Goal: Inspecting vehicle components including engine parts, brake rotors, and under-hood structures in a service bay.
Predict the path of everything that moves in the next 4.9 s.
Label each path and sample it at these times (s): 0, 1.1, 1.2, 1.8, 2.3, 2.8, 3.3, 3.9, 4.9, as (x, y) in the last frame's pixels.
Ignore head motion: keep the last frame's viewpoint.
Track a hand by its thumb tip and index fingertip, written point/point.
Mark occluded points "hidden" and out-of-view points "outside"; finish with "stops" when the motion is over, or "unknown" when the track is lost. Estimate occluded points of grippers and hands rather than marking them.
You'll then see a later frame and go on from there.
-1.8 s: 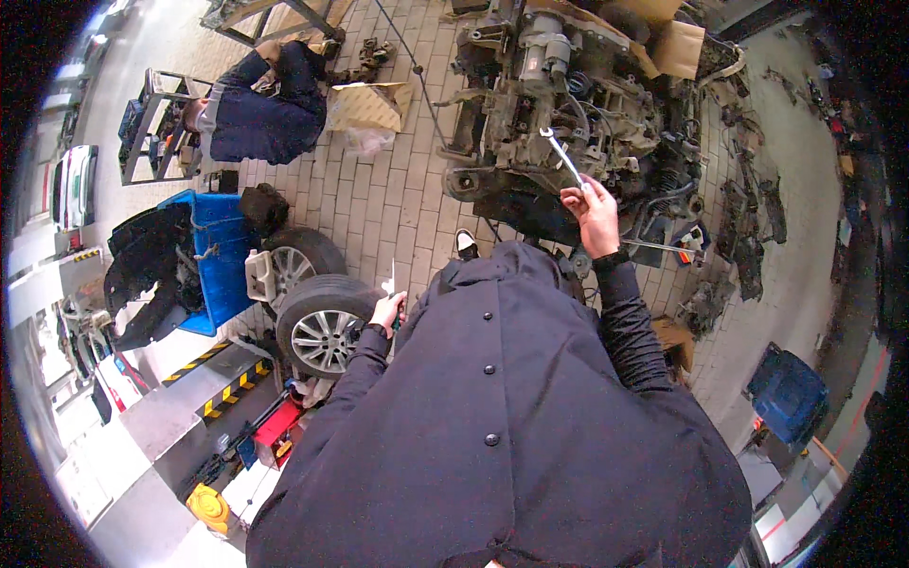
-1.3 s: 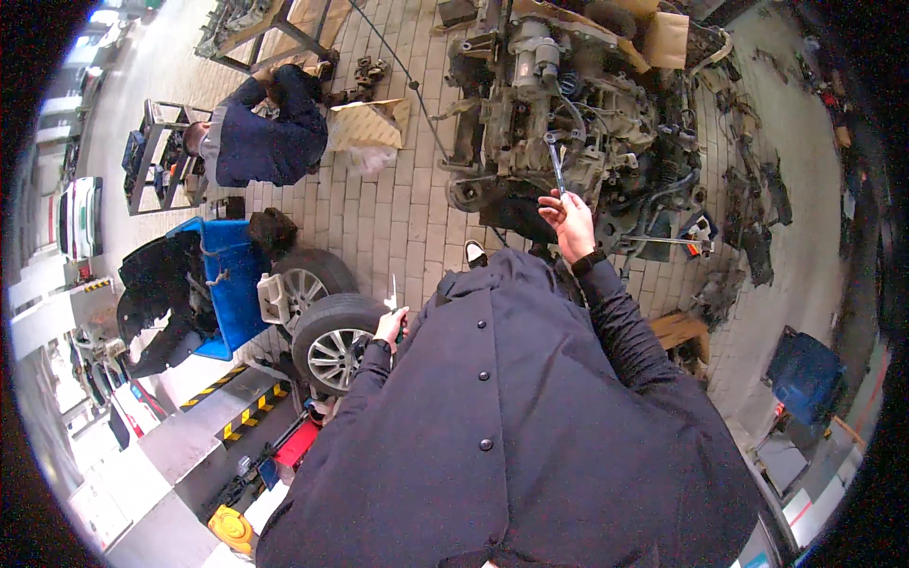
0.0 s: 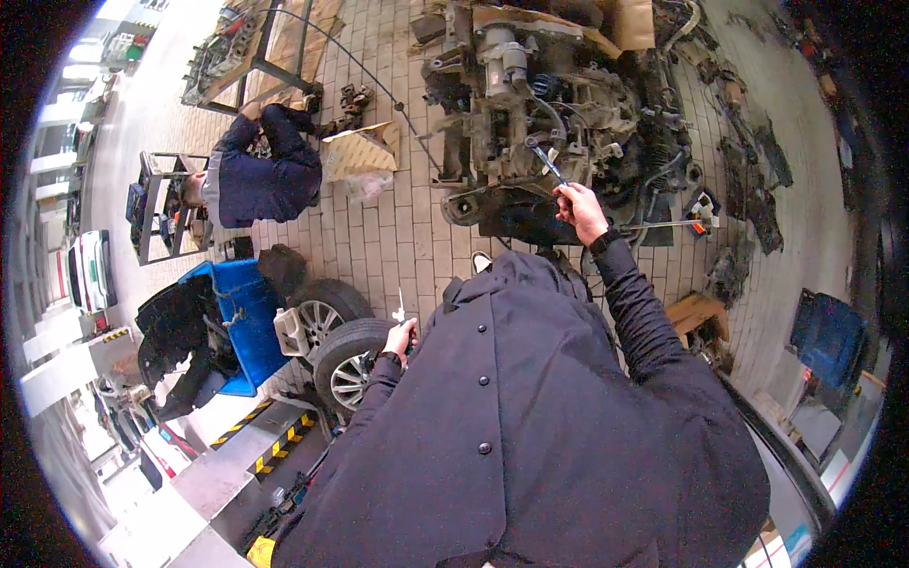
green-handled screwdriver and wrench bunch: (401, 314) (403, 313) (403, 314) (404, 318) (405, 323) (406, 323) (406, 319) (403, 319) (482, 162)
left hand: (416, 319)/(412, 328) (419, 319)/(415, 328) (418, 318)/(415, 328) (421, 324)/(418, 333) (422, 328)/(419, 338) (422, 328)/(421, 337) (422, 324)/(418, 335) (418, 323)/(414, 334) (487, 173)/(493, 152)
right hand: (562, 187)/(557, 193) (536, 201)/(530, 204) (538, 198)/(531, 203) (549, 194)/(543, 196) (564, 187)/(557, 189) (537, 198)/(532, 200) (564, 186)/(558, 187) (551, 192)/(544, 194) (553, 192)/(547, 190)

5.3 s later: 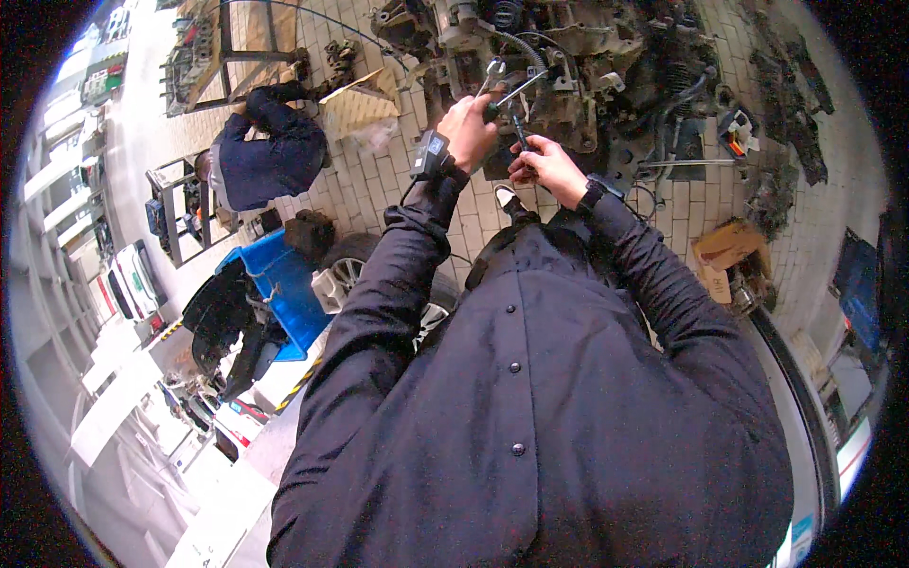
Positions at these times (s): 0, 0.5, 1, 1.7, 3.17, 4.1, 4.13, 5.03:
silver combination wrench: (520, 135) (530, 124) (524, 131) (516, 136) (522, 87) (530, 87) (531, 88) (533, 78)
green-handled screwdriver and wrench bunch: (490, 106) (489, 106) (491, 109) (493, 105) (380, 192) (397, 181) stops
left hand: (490, 121)/(490, 96) (494, 125)/(492, 102) (492, 126)/(494, 94) (495, 121)/(497, 91) (389, 193)/(382, 175) (407, 180)/(397, 164) (408, 181)/(398, 165) (411, 187)/(404, 167)
right hand: (522, 153)/(515, 152) (543, 138)/(536, 140) (528, 150)/(521, 147) (518, 156)/(512, 156) (534, 106)/(531, 121) (546, 102)/(545, 121) (547, 101)/(545, 120) (564, 91)/(566, 95)

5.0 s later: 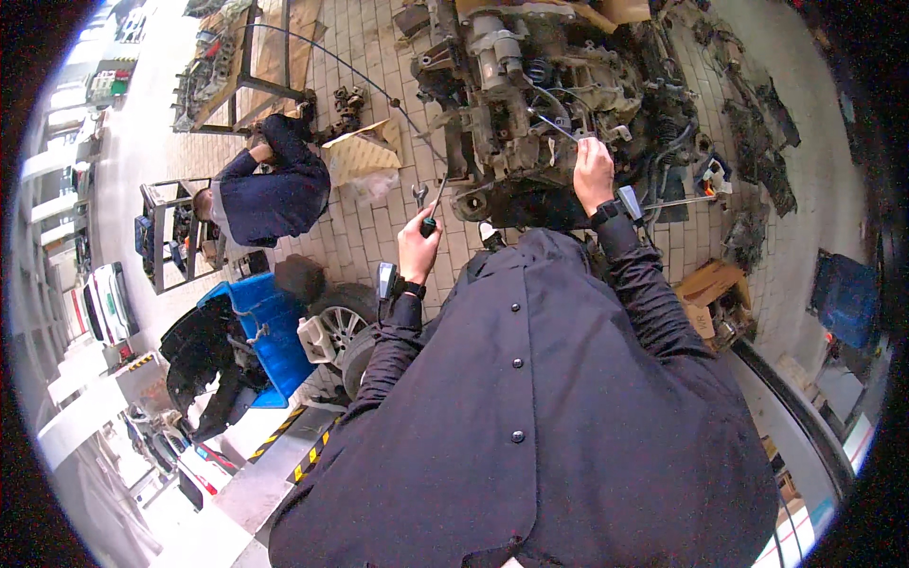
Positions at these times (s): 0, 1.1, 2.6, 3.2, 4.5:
silver combination wrench: (557, 128) (550, 144) (522, 140) (504, 141) (516, 138)
green-handled screwdriver and wrench bunch: (428, 219) (416, 218) (442, 189) (429, 181) (416, 199)
left hand: (437, 221)/(432, 202) (428, 222)/(423, 206) (459, 192)/(464, 186) (450, 179)/(454, 175) (436, 197)/(440, 193)
right hand: (583, 140)/(582, 144) (562, 163)/(566, 158) (510, 162)/(516, 161) (486, 147)/(488, 152) (508, 161)/(506, 169)

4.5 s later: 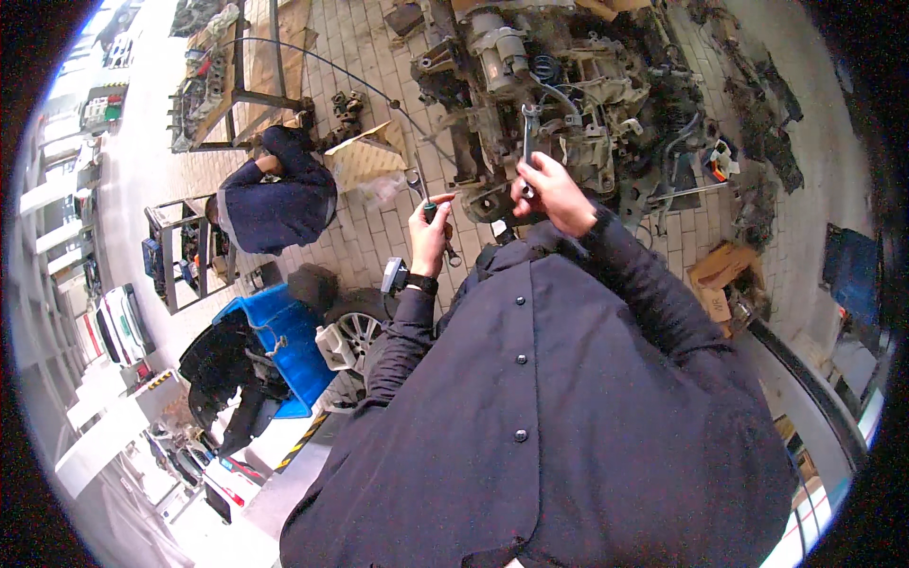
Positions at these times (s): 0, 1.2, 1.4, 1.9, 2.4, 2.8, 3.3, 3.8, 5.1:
silver combination wrench: (528, 139) (555, 154) (554, 155) (557, 152) (554, 157) (566, 153) (566, 155) (547, 159) (566, 147)
green-handled screwdriver and wrench bunch: (429, 207) (475, 205) (446, 219) (447, 201) (418, 213) (418, 230) (419, 231) (432, 201) (454, 176)
left hand: (449, 203)/(452, 199) (498, 208)/(502, 204) (464, 218)/(469, 214) (467, 200)/(472, 195) (438, 210)/(442, 204) (434, 223)/(439, 219) (438, 227)/(443, 222) (451, 197)/(456, 194) (475, 176)/(480, 173)
right hand: (521, 164)/(520, 172) (559, 172)/(556, 182) (555, 172)/(553, 182) (562, 168)/(558, 178) (554, 160)/(544, 171) (567, 160)/(558, 174) (565, 167)/(560, 175) (539, 177)/(536, 178) (562, 170)/(561, 170)

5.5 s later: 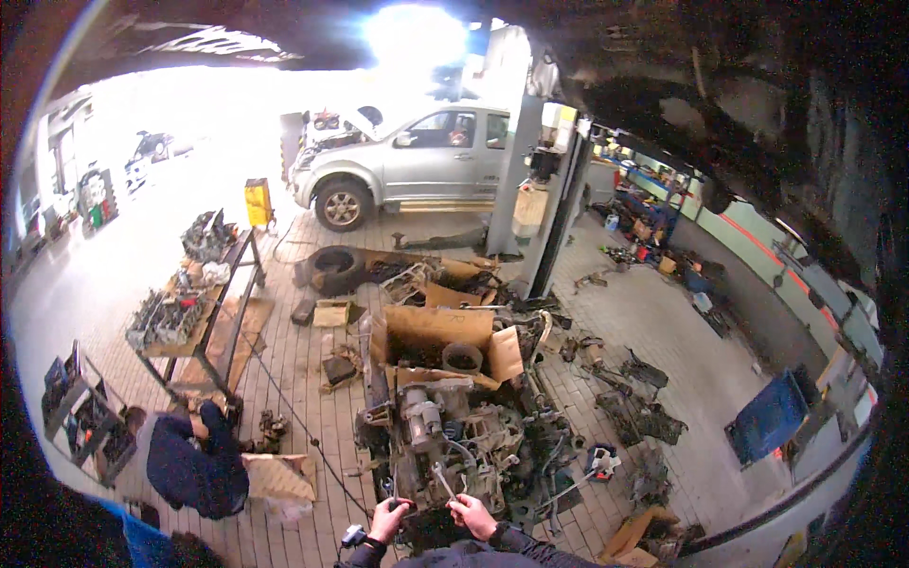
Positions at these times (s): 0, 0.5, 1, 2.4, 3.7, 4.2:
silver combination wrench: (446, 484) (437, 506) (439, 539) outside hidden hidden
green-handled screwdriver and wrench bunch: (392, 501) (420, 502) (427, 537) outside hidden hidden
left hand: (407, 504)/(410, 502) (433, 507)/(435, 501) (446, 537)/(446, 538) outside unknown
right hand: (451, 503)/(449, 506) (437, 521)/(436, 514) (447, 556)/(442, 547) outside unknown

